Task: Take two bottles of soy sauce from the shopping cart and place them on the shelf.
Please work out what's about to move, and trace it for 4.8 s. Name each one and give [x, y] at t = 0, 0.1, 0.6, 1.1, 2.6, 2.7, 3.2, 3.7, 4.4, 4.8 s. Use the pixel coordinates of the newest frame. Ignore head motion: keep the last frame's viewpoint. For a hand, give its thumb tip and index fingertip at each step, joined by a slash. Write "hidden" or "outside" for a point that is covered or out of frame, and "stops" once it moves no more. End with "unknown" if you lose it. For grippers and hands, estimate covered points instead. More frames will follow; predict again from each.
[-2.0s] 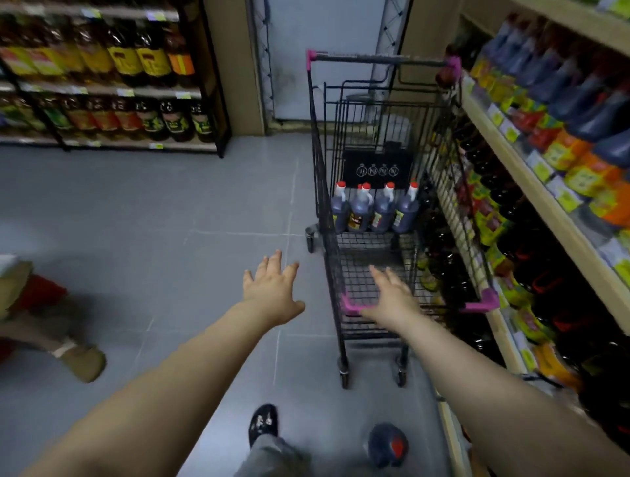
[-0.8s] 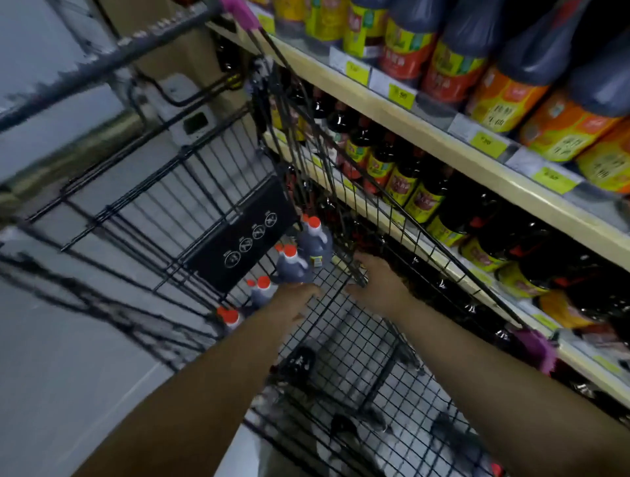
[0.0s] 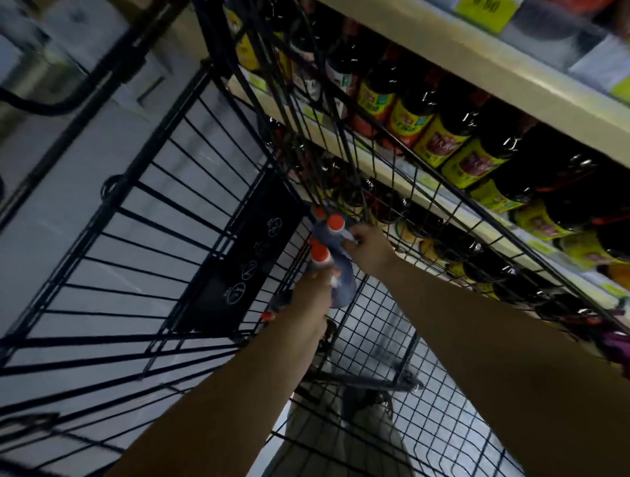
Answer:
small soy sauce jug with red and yellow label: [333, 236] [339, 238] [447, 314] outside outside outside hidden hidden hidden hidden
small soy sauce jug with red and yellow label: [331, 275] [331, 276] [402, 305] outside outside outside hidden hidden hidden hidden
left hand: [330, 270]/[335, 273] [337, 267]/[340, 276] [444, 284]/[431, 307] outside unknown
right hand: [344, 245]/[350, 247] [347, 246]/[354, 253] [471, 290]/[475, 312] outside unknown

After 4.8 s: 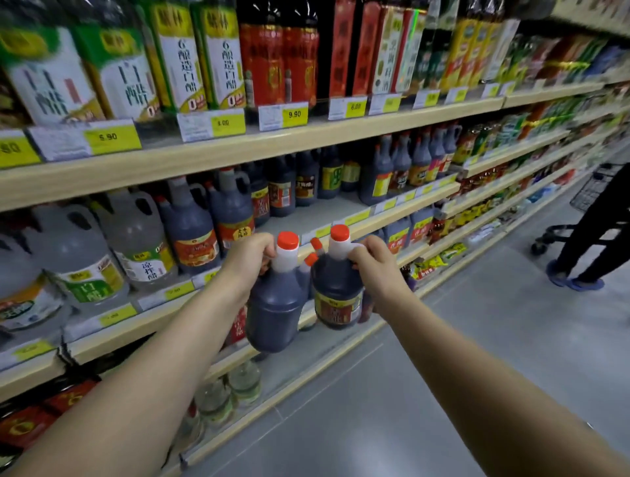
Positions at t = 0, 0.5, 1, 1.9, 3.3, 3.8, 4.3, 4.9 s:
small soy sauce jug with red and yellow label: [338, 282] [302, 193] [288, 200] [277, 206] [280, 202] stops
small soy sauce jug with red and yellow label: [277, 300] [282, 242] [291, 247] [300, 227] [358, 202] [323, 187] [310, 193] [312, 189]
left hand: [277, 248]/[265, 256] [262, 213]/[260, 220] [254, 233]/[263, 231] [272, 209]/[280, 216] [303, 226]/[309, 224] [289, 249]/[266, 241] [283, 235]/[270, 233] [284, 236]/[280, 199]
right hand: [351, 250]/[355, 255] [300, 196]/[317, 185] [283, 200]/[297, 188] [282, 184]/[277, 186] [339, 231]/[361, 205] [312, 210]/[322, 185] [304, 216]/[310, 193] [309, 217]/[309, 184]

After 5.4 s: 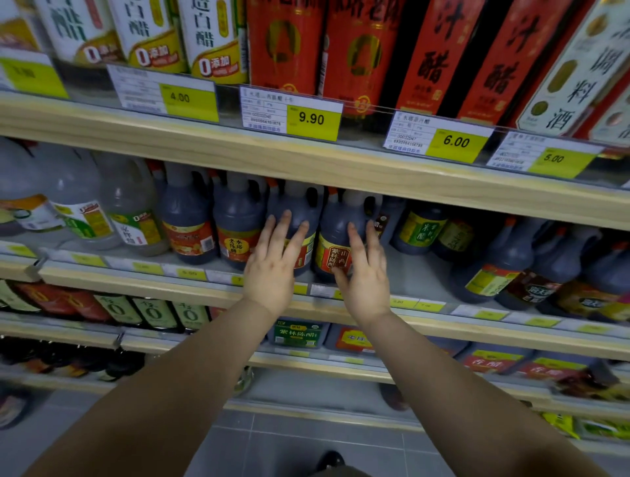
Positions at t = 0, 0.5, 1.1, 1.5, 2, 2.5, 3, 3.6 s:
left hand: [286, 275]/[301, 222] [157, 395]/[128, 332] outside unknown
right hand: [336, 267]/[350, 223] [226, 365]/[222, 295] outside outside outside outside unknown

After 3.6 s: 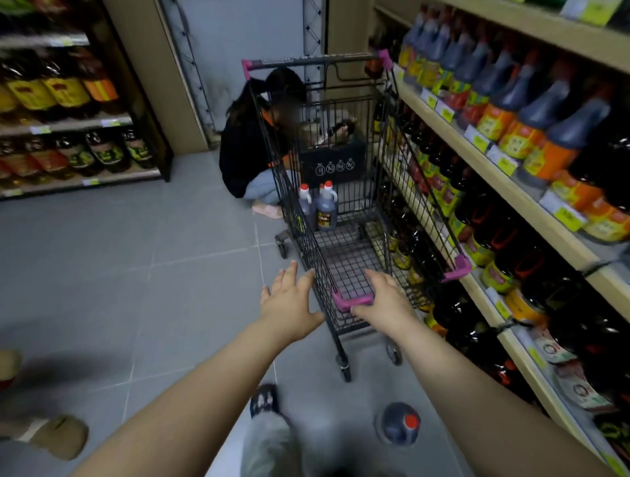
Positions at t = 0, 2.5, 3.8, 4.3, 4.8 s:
small soy sauce jug with dark brown label: [327, 207] [373, 205] outside hidden hidden
small soy sauce jug with green and yellow label: [306, 208] [369, 203] outside hidden hidden
left hand: [324, 310]/[311, 264] [373, 181]/[372, 193] unknown
right hand: [349, 303]/[367, 268] [390, 208]/[381, 206] unknown

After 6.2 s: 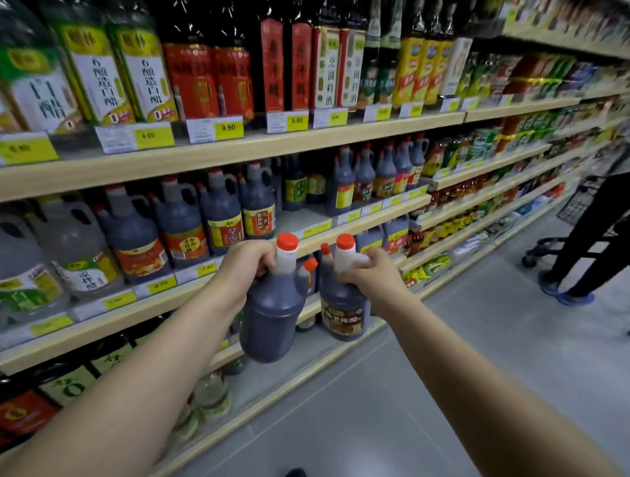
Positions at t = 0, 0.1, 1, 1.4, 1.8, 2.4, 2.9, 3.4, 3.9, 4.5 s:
small soy sauce jug with dark brown label: [344, 293] [341, 262] [318, 169] [311, 180] [301, 185] [302, 188] [311, 176] [321, 163] stops
small soy sauce jug with green and yellow label: [275, 305] [277, 286] [294, 229] [288, 239] [283, 241] [286, 231] [310, 213] [331, 204] [329, 190] [314, 199]
left hand: [275, 262]/[269, 261] [275, 244]/[268, 244] [285, 197]/[285, 197] [277, 205]/[277, 204] [268, 211]/[271, 204] [283, 194]/[280, 199] [309, 174]/[320, 175] [341, 170]/[348, 177] [301, 224]/[294, 228] [300, 235]/[282, 232]
right hand: [340, 273]/[361, 266] [337, 248]/[356, 244] [300, 188]/[315, 181] [302, 186]/[305, 184] [299, 178]/[297, 187] [297, 182]/[294, 189] [323, 213]/[327, 211] [322, 217]/[349, 199] [325, 200]/[340, 179] [313, 206]/[327, 189]

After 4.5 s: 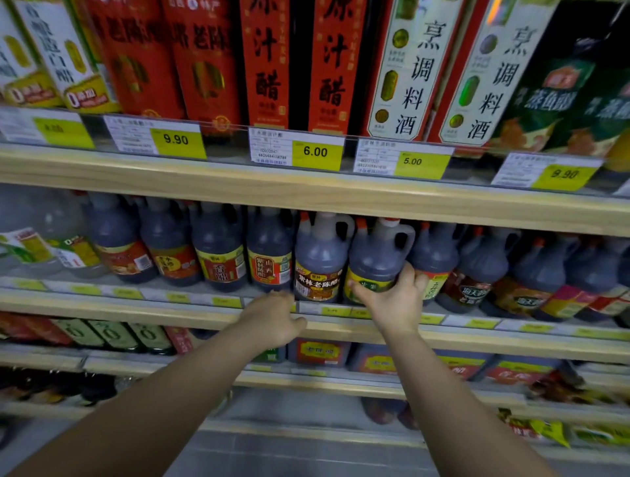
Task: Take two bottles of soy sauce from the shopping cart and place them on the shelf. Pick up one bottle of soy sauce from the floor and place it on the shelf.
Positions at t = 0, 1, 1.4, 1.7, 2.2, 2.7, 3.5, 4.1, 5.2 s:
left hand: [304, 315]/[293, 294] [314, 297]/[333, 247] [244, 369]/[235, 311] outside/[35, 471] outside outside outside outside outside
right hand: [353, 280]/[397, 260] [367, 291]/[378, 247] [289, 328]/[306, 276] [126, 455]/[157, 370] outside outside outside outside outside

